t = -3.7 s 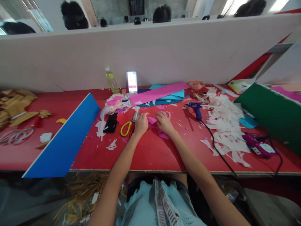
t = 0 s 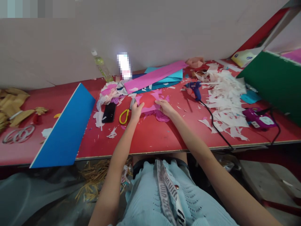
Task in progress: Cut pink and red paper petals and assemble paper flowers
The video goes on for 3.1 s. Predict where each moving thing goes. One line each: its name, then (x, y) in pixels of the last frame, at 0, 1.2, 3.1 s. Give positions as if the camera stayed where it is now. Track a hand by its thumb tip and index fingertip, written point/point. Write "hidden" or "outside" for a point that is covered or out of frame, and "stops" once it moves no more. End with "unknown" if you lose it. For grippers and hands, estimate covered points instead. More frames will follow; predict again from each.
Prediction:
pink paper sheet: (151, 101) (151, 102) (166, 90)
red paper circle: (148, 100) (149, 103) (164, 89)
right hand: (154, 102)/(154, 103) (154, 103)/(154, 104) (170, 93)/(170, 95)

